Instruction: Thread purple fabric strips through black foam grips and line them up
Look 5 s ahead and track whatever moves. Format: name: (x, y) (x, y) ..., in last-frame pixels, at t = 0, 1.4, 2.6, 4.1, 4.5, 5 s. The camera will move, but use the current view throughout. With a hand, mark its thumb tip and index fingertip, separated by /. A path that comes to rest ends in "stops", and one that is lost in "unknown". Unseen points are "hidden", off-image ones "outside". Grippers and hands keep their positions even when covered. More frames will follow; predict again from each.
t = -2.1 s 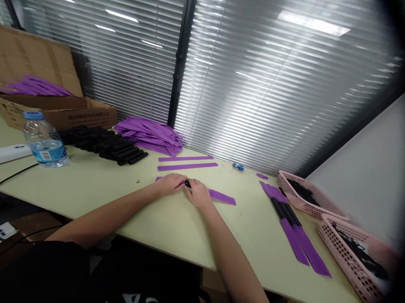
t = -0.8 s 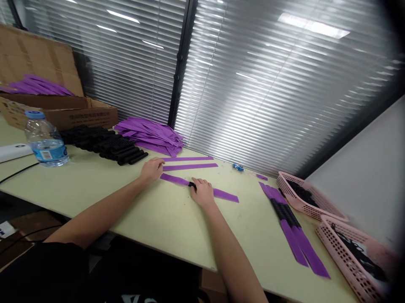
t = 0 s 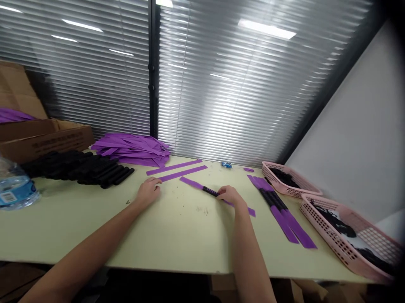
purple strip threaded through black foam grip: (213, 193) (257, 195) (250, 195) stops
purple fabric strip: (182, 173) (182, 173) (182, 182) (193, 188) stops
left hand: (157, 187)/(162, 184) (159, 187)/(159, 186) (147, 180)/(138, 175) (148, 181)/(141, 177) (148, 182)/(141, 179) (149, 182)/(143, 180)
right hand: (219, 198)/(217, 195) (253, 195)/(258, 194) (173, 201)/(170, 193) (174, 201)/(172, 197) stops

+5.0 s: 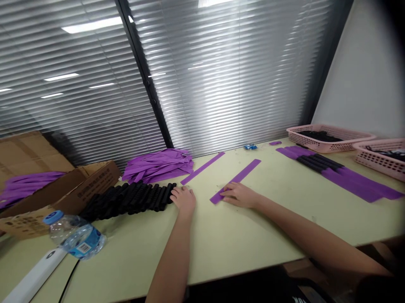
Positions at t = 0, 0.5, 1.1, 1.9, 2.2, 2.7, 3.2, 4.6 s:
left hand: (190, 190)/(183, 190) (190, 191)/(184, 189) (190, 191)/(184, 189) (190, 191)/(185, 189) (191, 191)/(188, 190) (191, 191)/(187, 187) (192, 191)/(184, 187) (177, 190)/(176, 190)

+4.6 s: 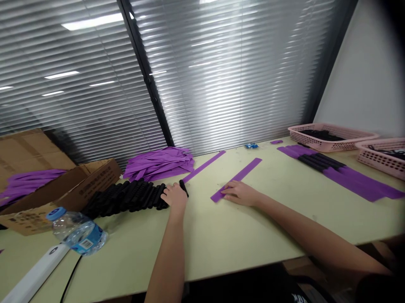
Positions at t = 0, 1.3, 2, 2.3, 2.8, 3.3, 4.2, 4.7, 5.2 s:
purple fabric strip: (238, 178) (238, 178) (239, 178) (239, 178) (239, 179) (240, 182) (241, 184) (237, 184) (235, 186)
black foam grip: (184, 188) (184, 188) (185, 189) (194, 187) (210, 188) (210, 188) (229, 179) (247, 172) (240, 176)
left hand: (178, 188)/(177, 188) (165, 185)/(164, 181) (187, 193)/(184, 190) (192, 193)/(192, 187) (209, 192)/(211, 188) (214, 191)/(210, 188) (222, 197)/(217, 186) (216, 195)/(215, 190) (220, 197)/(220, 197)
right hand: (226, 197)/(221, 194) (226, 197)/(221, 194) (226, 197)/(221, 193) (227, 197)/(221, 193) (226, 197)/(221, 193) (224, 202)/(220, 197) (238, 170)/(236, 171) (256, 162)/(254, 165) (248, 166)/(246, 168)

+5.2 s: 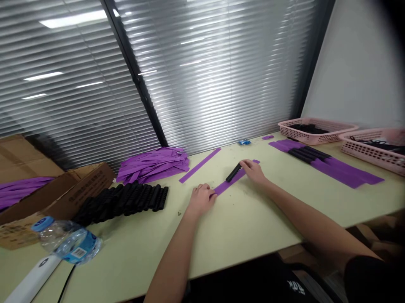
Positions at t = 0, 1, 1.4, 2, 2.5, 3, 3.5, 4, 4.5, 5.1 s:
purple fabric strip: (229, 183) (203, 197) (185, 220) (177, 228) (177, 229) (177, 230) (178, 229) (176, 228) (176, 225) (178, 224)
black foam grip: (234, 173) (239, 167) (226, 176) (230, 181) (228, 184) (227, 183) (228, 185) (228, 186) (227, 185) (227, 180)
left hand: (216, 195)/(215, 195) (219, 195)/(213, 199) (218, 196)/(215, 196) (212, 194)/(212, 193) (214, 194)/(212, 192) (214, 196)/(211, 194) (215, 196)/(212, 194) (214, 196)/(212, 192) (213, 195)/(214, 189) (210, 187)/(215, 182)
right hand: (241, 163)/(240, 165) (246, 160)/(245, 161) (235, 168)/(233, 169) (236, 173)/(231, 171) (229, 182)/(222, 185) (226, 186)/(220, 183) (226, 186)/(222, 185) (225, 188)/(220, 186) (225, 188)/(220, 186) (225, 183)/(220, 179)

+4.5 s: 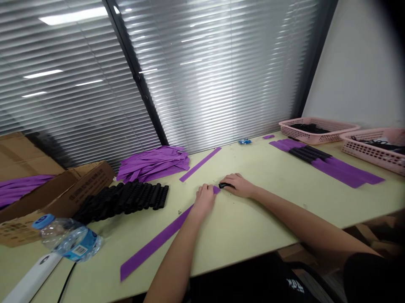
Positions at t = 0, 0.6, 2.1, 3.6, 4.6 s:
left hand: (214, 194)/(214, 188) (211, 186)/(215, 181) (217, 186)/(219, 179) (219, 189)/(224, 189) (219, 188)/(215, 185)
right hand: (225, 187)/(220, 184) (225, 182)/(220, 178) (223, 183)/(217, 175) (226, 185)/(221, 179) (224, 186)/(219, 181)

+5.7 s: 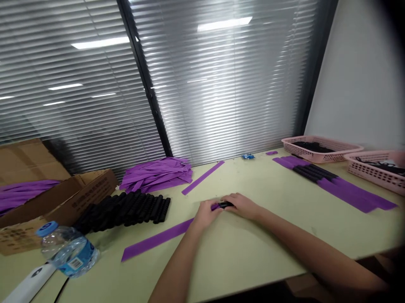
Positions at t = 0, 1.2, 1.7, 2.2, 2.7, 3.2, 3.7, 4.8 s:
purple fabric strip: (177, 231) (176, 229) (176, 228) (175, 228) (177, 225) (181, 224) (183, 222) (185, 221)
left hand: (222, 209)/(223, 205) (222, 212)/(219, 209) (222, 212)/(219, 209) (220, 212)/(217, 209) (218, 207)/(216, 206) (219, 205)/(216, 202) (219, 204)/(217, 203) (221, 202)/(217, 199)

